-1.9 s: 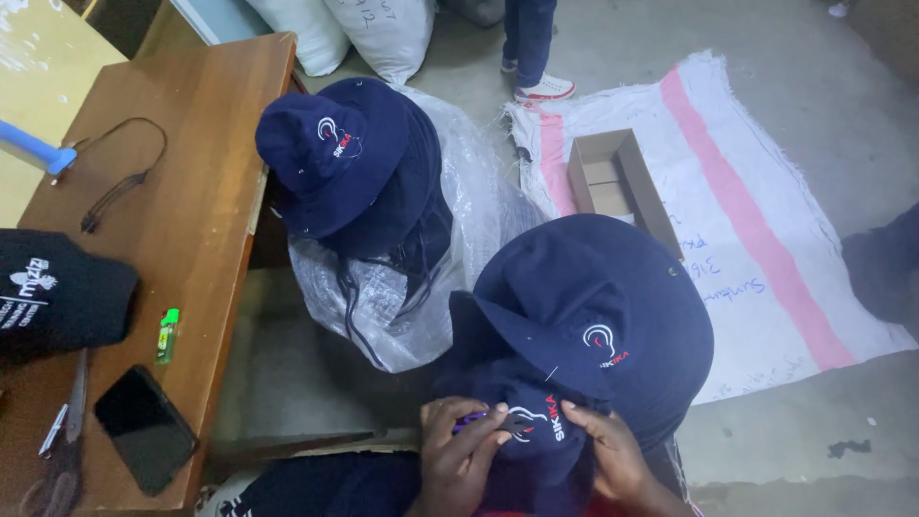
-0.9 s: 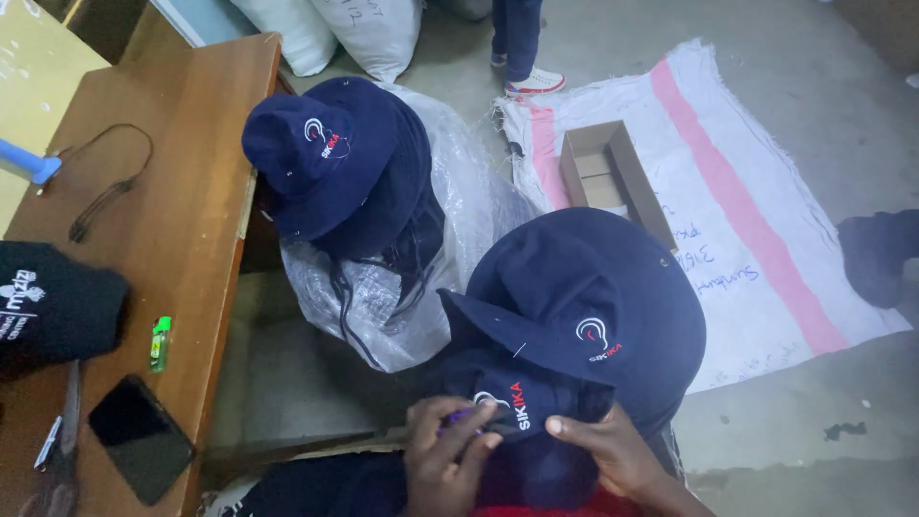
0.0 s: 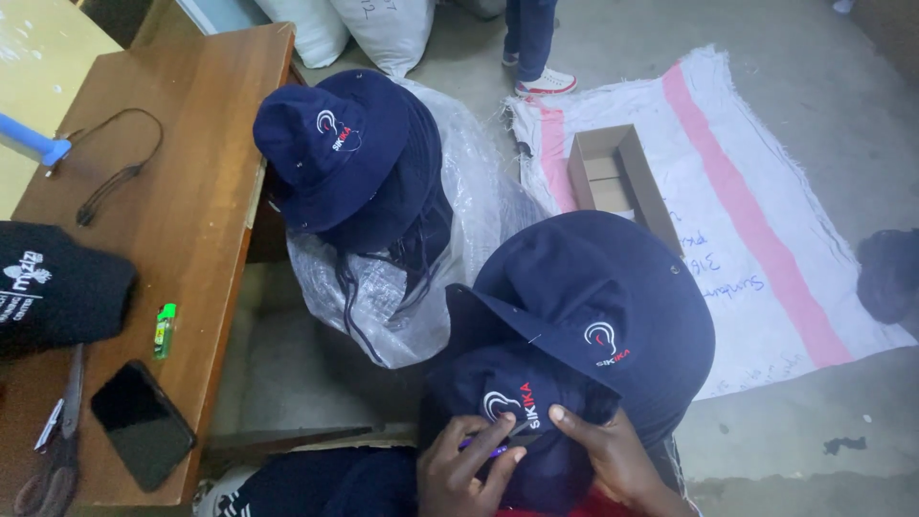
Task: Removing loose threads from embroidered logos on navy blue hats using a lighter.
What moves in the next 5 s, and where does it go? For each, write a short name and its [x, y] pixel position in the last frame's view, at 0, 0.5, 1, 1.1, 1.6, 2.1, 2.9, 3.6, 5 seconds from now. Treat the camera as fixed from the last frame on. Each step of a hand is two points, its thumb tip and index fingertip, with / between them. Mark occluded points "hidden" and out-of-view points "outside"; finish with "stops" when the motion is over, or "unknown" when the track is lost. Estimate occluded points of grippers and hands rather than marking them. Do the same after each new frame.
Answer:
navy bucket hat with SIKIKA logo: [517, 408] [517, 405] [516, 403] [516, 405] [516, 404] [517, 405] [515, 404] [516, 402] [590, 302]
left hand: [518, 446]/[511, 418] [516, 443]/[509, 417] [518, 442]/[510, 414] [518, 443]/[512, 415] [518, 441]/[511, 413] [519, 435]/[508, 413] [515, 434]/[508, 410] [518, 429]/[514, 411] [498, 351]/[512, 309]
right hand: [551, 410]/[550, 373] [553, 409]/[553, 370] [549, 411]/[550, 371] [549, 410]/[549, 368] [550, 408]/[551, 370] [549, 412]/[548, 374] [547, 412]/[550, 371] [548, 412]/[552, 374] [644, 324]/[642, 293]

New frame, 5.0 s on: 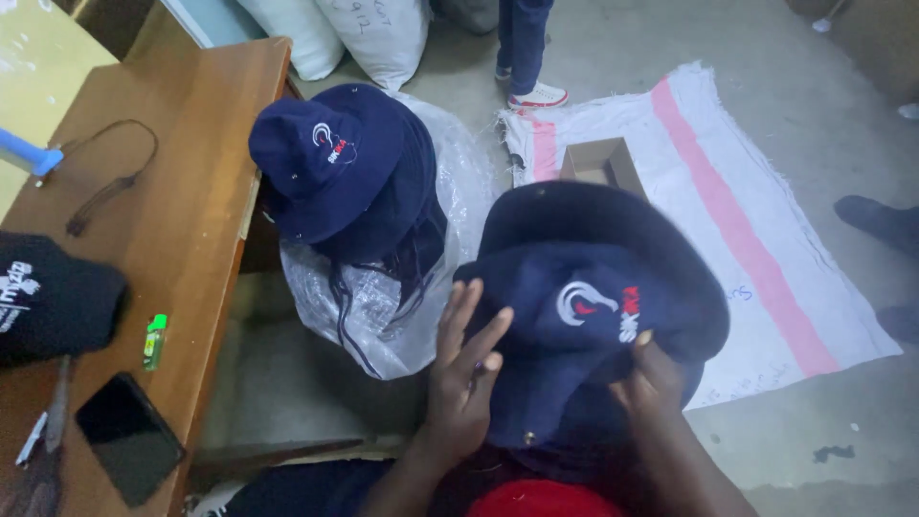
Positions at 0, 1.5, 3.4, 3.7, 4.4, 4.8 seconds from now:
navy bucket hat with SIKIKA logo: [582, 309] [578, 346] [568, 340] stops
navy bucket hat with SIKIKA logo: [323, 159] [323, 159] [301, 165] [216, 122] [415, 434] [434, 403]
left hand: [493, 355]/[506, 314] [492, 317]/[497, 305] [361, 219]/[331, 181] [213, 162]/[205, 154] [500, 463]/[495, 465] [410, 421]/[389, 393]
right hand: [634, 331]/[632, 301] [653, 347]/[657, 349] unknown

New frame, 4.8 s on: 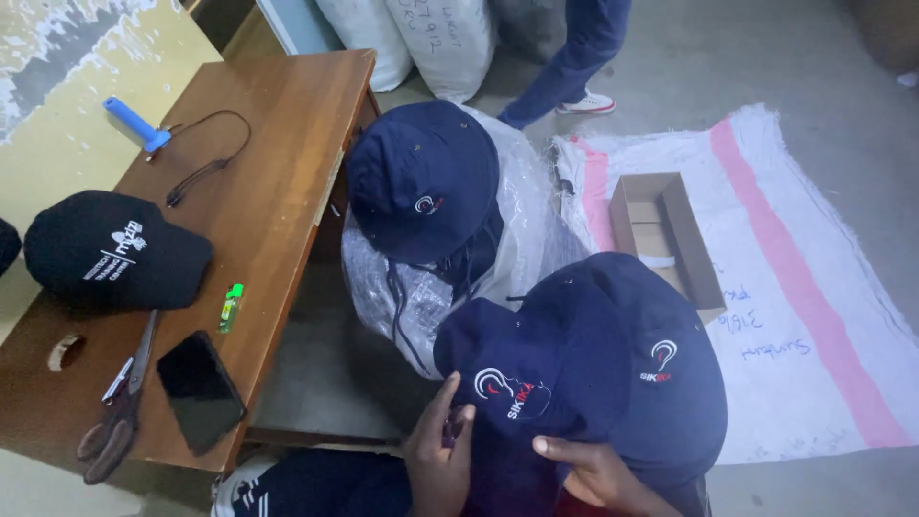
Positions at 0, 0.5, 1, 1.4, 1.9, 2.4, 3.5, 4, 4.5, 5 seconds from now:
navy bucket hat with SIKIKA logo: [528, 376] [534, 375] [535, 380] [537, 382] [536, 385] [533, 381] [528, 397] [532, 390] [532, 393] [546, 398]
purple thread snips: hidden hidden hidden hidden [502, 433] hidden [511, 409] [484, 414] [489, 413] [499, 413]
left hand: [470, 411]/[454, 381] [512, 437]/[500, 403] [512, 440]/[507, 410] [518, 437]/[511, 408] [512, 435]/[501, 403] [493, 431]/[486, 406] [513, 419]/[503, 398] [491, 417]/[501, 392] [484, 415]/[506, 396] [491, 426]/[519, 407]
right hand: [536, 443]/[502, 440] [548, 448]/[532, 425] [538, 413]/[538, 389] [536, 417]/[538, 394] [542, 426]/[538, 396] [540, 426]/[537, 402] [541, 440]/[515, 418] [550, 427]/[528, 404] [551, 432]/[530, 406] [562, 424]/[547, 394]

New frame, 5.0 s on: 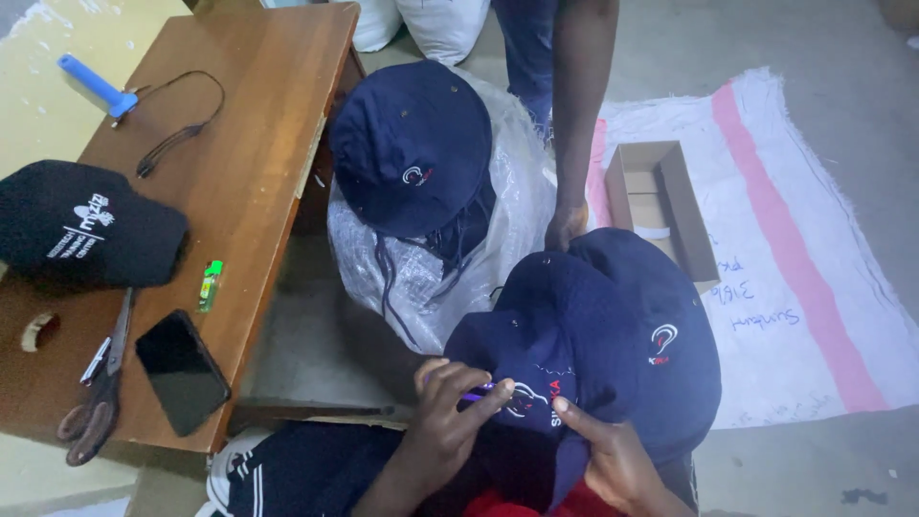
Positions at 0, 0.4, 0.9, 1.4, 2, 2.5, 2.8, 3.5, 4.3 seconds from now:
navy bucket hat with SIKIKA logo: [537, 373] [543, 373] [548, 371] [554, 371] [557, 372] [559, 374] [559, 374] [561, 377] [578, 379]
purple thread snips: [488, 391] [495, 391] [503, 397] [500, 390] [503, 389] [505, 386] [506, 390] [495, 384] [522, 405]
left hand: [480, 404]/[509, 385] [495, 402]/[516, 385] [509, 402]/[527, 391] [510, 395]/[519, 383] [509, 393]/[526, 385] [513, 394]/[527, 381] [509, 393]/[528, 385] [505, 390]/[515, 371] [529, 417]/[540, 392]
right hand: [554, 401]/[539, 369] [556, 402]/[544, 371] [551, 404]/[533, 376] [552, 406]/[541, 372] [558, 406]/[546, 369] [559, 404]/[546, 371] [559, 407]/[549, 368] [587, 398]/[575, 366] [576, 417]/[580, 366]

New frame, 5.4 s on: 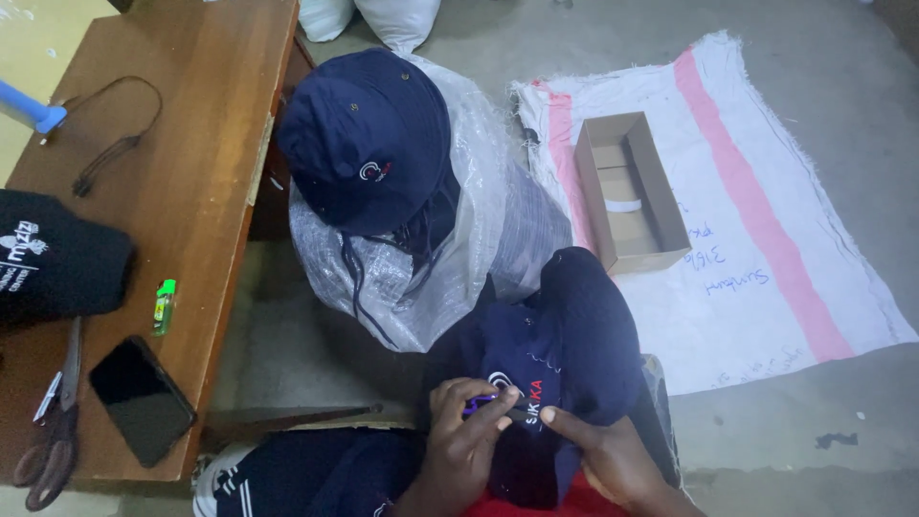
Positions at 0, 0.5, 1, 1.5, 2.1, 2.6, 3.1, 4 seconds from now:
left hand: [503, 412]/[515, 391] [494, 412]/[504, 387] [494, 412]/[506, 383] [497, 410]/[504, 386] [497, 394]/[503, 385] [497, 417]/[511, 398] [500, 418]/[509, 395] [503, 412]/[513, 393]

